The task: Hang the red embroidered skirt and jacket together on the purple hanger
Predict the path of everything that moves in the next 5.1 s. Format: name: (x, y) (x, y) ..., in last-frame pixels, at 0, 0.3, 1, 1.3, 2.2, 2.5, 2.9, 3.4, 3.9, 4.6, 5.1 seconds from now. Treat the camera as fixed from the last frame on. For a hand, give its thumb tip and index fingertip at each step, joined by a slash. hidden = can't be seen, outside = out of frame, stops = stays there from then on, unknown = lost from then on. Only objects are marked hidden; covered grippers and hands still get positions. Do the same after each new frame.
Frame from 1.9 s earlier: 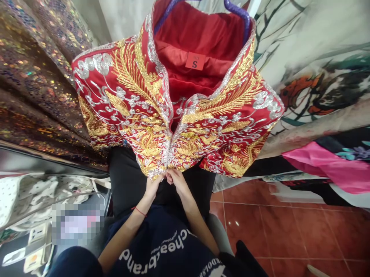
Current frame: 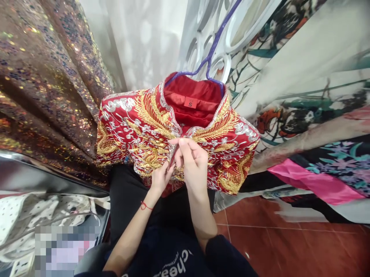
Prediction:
red and gold embroidered jacket: (176, 140) (175, 138) (178, 146) (177, 145) (179, 141) (177, 147) (177, 147) (178, 147) (176, 144) (176, 146) (177, 148)
left hand: (172, 167)/(170, 170) (170, 165)/(169, 167) (182, 126)/(183, 119) (174, 129)/(177, 127) (133, 78)/(127, 86) (127, 104)/(120, 114) (135, 113)/(121, 111) (141, 105)/(133, 103) (162, 107)/(135, 114) (163, 107)/(135, 116) (156, 101)/(140, 113)
right hand: (181, 140)/(168, 144) (178, 131)/(168, 136) (181, 133)/(182, 147) (179, 132)/(180, 148) (241, 103)/(244, 119) (229, 128)/(230, 129) (225, 121)/(233, 120) (214, 134)/(220, 132) (181, 146)/(183, 136) (187, 130)/(180, 136) (180, 145)/(178, 152)

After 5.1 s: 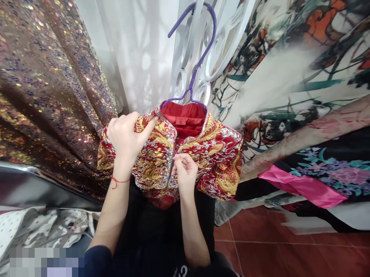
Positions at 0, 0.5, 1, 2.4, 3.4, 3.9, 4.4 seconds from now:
red and gold embroidered jacket: (172, 158) (176, 156) (176, 153) (175, 160) (198, 167) (248, 188) (272, 186)
left hand: (153, 118)/(140, 128) (171, 174)/(165, 184) (158, 172)/(155, 183) (150, 153)/(141, 149) (127, 125)/(121, 134) (116, 116)/(105, 134) (120, 122)/(117, 118)
right hand: (175, 156)/(174, 161) (170, 177)/(170, 182) (164, 186)/(163, 190) (195, 126)/(199, 129) (207, 129)/(203, 137) (279, 141)/(272, 149) unknown

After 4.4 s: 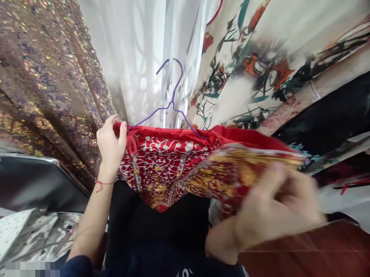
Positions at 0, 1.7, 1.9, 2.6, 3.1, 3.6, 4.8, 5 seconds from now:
red and gold embroidered jacket: (237, 169) (138, 182) (137, 188) (152, 175) (124, 153) outside (24, 171) (13, 173)
left hand: (126, 127)/(124, 124) (109, 139)/(106, 146) (109, 138)/(102, 145) (104, 122)/(130, 132) unknown

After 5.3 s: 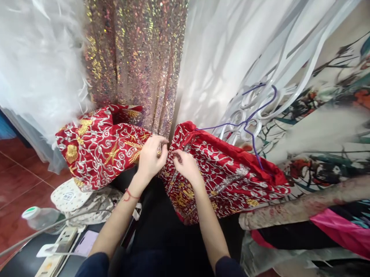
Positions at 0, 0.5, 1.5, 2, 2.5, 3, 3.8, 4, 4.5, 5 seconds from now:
left hand: (158, 148)/(162, 146) (192, 133)/(192, 134) (191, 146)/(188, 149) (168, 137)/(163, 148) (195, 129)/(192, 139) (194, 141)/(189, 144) (169, 119)/(172, 121) (183, 129)/(186, 122) (199, 141)/(186, 142) (204, 141)/(185, 145)
right hand: (173, 159)/(166, 153) (195, 154)/(190, 154) (204, 149)/(198, 150) (273, 165)/(264, 167) (200, 149)/(196, 155) (202, 141)/(201, 150) (209, 169)/(209, 189) (199, 175)/(196, 185) (196, 147)/(194, 149) (194, 148)/(193, 150)

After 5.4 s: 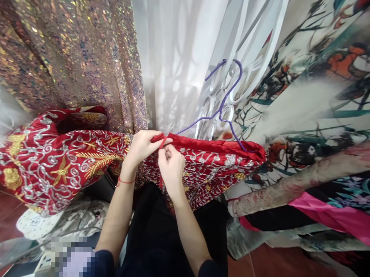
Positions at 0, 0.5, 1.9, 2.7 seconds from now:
red embroidered skirt: (199, 169) (194, 167) (192, 166) (200, 183)
left hand: (171, 138)/(150, 144) (172, 135)/(154, 144) (146, 131)/(145, 135) (161, 149)/(159, 153)
right hand: (163, 149)/(162, 157) (161, 176)/(158, 181) (259, 168)/(258, 167) (266, 201)/(267, 204)

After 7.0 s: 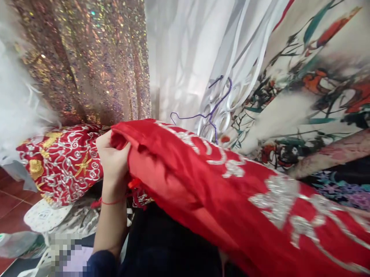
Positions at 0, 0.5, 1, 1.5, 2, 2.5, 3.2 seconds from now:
red embroidered skirt: (220, 192) (196, 204) (189, 188) (186, 189) (193, 190) (205, 185) (200, 177)
left hand: (146, 134)/(132, 146) (182, 158)/(168, 158) (182, 153)/(179, 152) (182, 148)/(182, 137) (195, 154)/(196, 145) (190, 157)/(184, 157) (191, 161)/(188, 159)

